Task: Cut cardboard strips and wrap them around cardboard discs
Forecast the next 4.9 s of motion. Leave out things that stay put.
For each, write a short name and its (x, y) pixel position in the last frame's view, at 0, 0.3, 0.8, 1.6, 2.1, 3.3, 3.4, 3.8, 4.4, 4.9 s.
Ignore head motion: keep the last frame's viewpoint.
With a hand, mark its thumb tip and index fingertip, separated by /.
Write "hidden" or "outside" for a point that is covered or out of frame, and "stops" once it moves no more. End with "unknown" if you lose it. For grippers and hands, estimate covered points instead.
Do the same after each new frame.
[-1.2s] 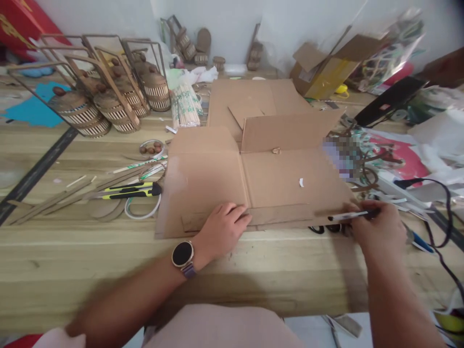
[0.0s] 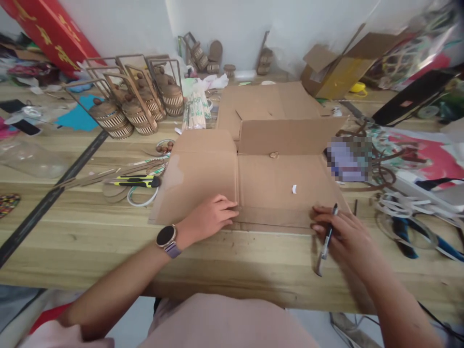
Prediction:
long cardboard strip: (270, 217) (271, 218) (276, 219) (280, 217) (282, 219) (288, 218) stops
black and white pen: (327, 240) (335, 243) (340, 241) (350, 241) (353, 243) (366, 246) (367, 246) (364, 246) stops
right hand: (314, 225)/(312, 224) (321, 230)/(319, 224) (328, 228)/(325, 223) (338, 227)/(334, 221) (341, 227)/(336, 222) (358, 232)/(352, 228) (359, 232)/(351, 227) (357, 230)/(350, 224) (358, 228)/(350, 222) (352, 227)/(351, 221)

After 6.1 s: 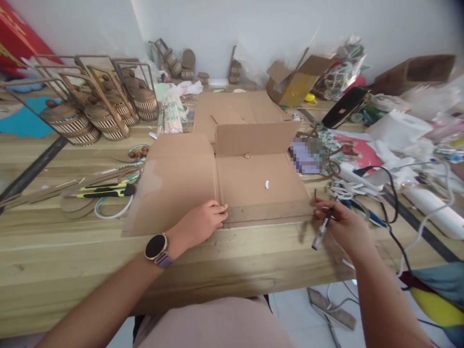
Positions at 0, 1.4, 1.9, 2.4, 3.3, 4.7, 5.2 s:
black and white pen: (323, 228) (323, 228) (322, 229) (307, 232) (271, 239) (331, 234) (319, 244)
left hand: (224, 222)/(227, 220) (223, 221)/(221, 222) (230, 217)/(226, 220) (234, 205)/(273, 211) (234, 210)/(272, 210) (228, 213)/(272, 212) (256, 205)/(270, 217)

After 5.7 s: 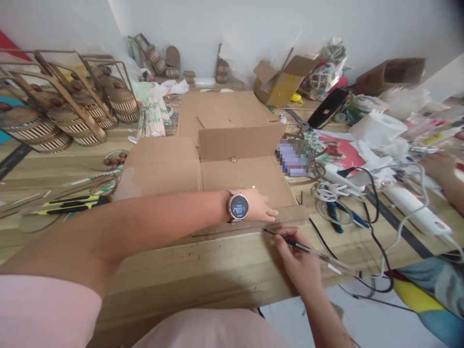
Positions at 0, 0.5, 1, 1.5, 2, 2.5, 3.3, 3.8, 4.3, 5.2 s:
long cardboard strip: (252, 219) (253, 220) (252, 220) (251, 221) (253, 221) (252, 221) (253, 222) (254, 220) (231, 199) (195, 165)
black and white pen: (302, 248) (299, 250) (352, 248) (327, 241) (367, 244) (347, 237) (383, 242) (334, 233) (322, 220) (305, 203)
left hand: (244, 212)/(268, 226) (240, 214)/(268, 229) (265, 217)/(269, 208) (236, 213)/(269, 226) (245, 212)/(265, 227) (253, 214)/(269, 230) (259, 213)/(271, 229) (260, 215)/(266, 220) (174, 241)/(174, 220) (108, 222)/(112, 231)
right hand: (278, 235)/(277, 238) (263, 234)/(263, 237) (312, 228)/(313, 231) (295, 226)/(294, 230) (321, 223)/(321, 226) (311, 224)/(311, 227) (334, 221)/(334, 224) (307, 209)/(315, 210) unknown

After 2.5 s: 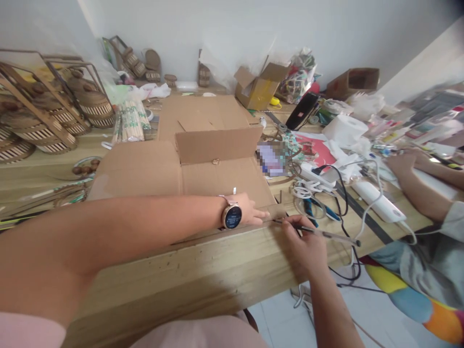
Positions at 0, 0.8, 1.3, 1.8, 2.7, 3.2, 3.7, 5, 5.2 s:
flattened cardboard box sheet: (183, 190) (183, 190) (183, 190) (183, 190) (184, 194) (172, 174) (151, 166) (147, 174) (147, 174)
long cardboard strip: (236, 222) (237, 223) (235, 223) (210, 203) (167, 168) stops
black and white pen: (317, 231) (346, 233) (306, 230) (294, 218) (278, 202) (279, 183) (240, 172) (181, 184) (177, 184)
left hand: (234, 215)/(251, 230) (241, 214)/(252, 229) (241, 216)/(246, 221) (148, 252)/(148, 229) (73, 237)/(80, 246) (21, 215)/(37, 230) (11, 200)/(19, 216) (166, 237)/(168, 222) (166, 233)/(168, 222)
right hand: (288, 221)/(288, 224) (307, 216)/(308, 219) (283, 207)/(291, 208) unknown

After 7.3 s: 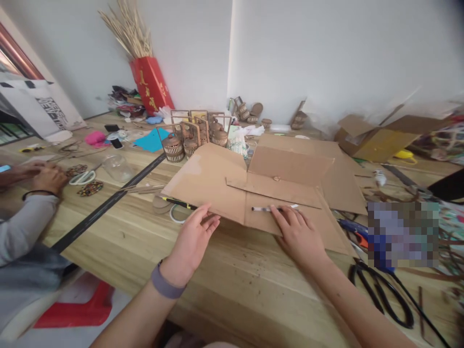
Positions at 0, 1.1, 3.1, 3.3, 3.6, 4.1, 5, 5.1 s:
flattened cardboard box sheet: (247, 191) (239, 205) stops
yellow and black utility knife: (178, 202) (185, 261) (308, 293) (331, 305) (351, 313) (305, 276) (289, 268) (289, 269)
left hand: (207, 208)/(212, 207) (173, 254)/(198, 253) unknown
right hand: (277, 228)/(272, 208) (262, 244)/(260, 222) (298, 279)/(294, 274) (318, 290)/(309, 280) (325, 284)/(324, 296) (304, 281)/(300, 278) (291, 275)/(293, 273) (290, 274)/(294, 274)

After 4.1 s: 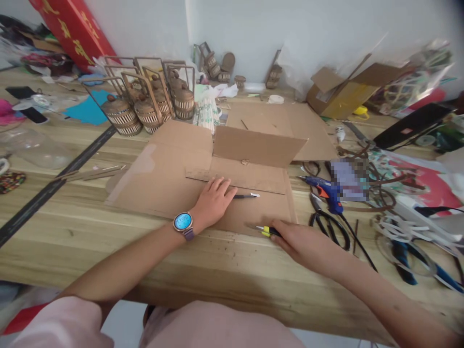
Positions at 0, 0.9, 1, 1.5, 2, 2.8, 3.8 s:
yellow and black utility knife: (274, 232) (261, 228) (261, 229) (257, 228) (256, 229) (258, 232) (271, 236)
left hand: (227, 197)/(235, 190) (230, 199)/(235, 191) (230, 199)/(235, 191) (236, 206)/(241, 194) stops
right hand: (273, 234)/(270, 233) (262, 232)/(265, 230) (262, 231)/(265, 230) (267, 229)/(263, 231) (275, 231)/(265, 233) (280, 232)/(266, 235) (296, 236)/(276, 236)

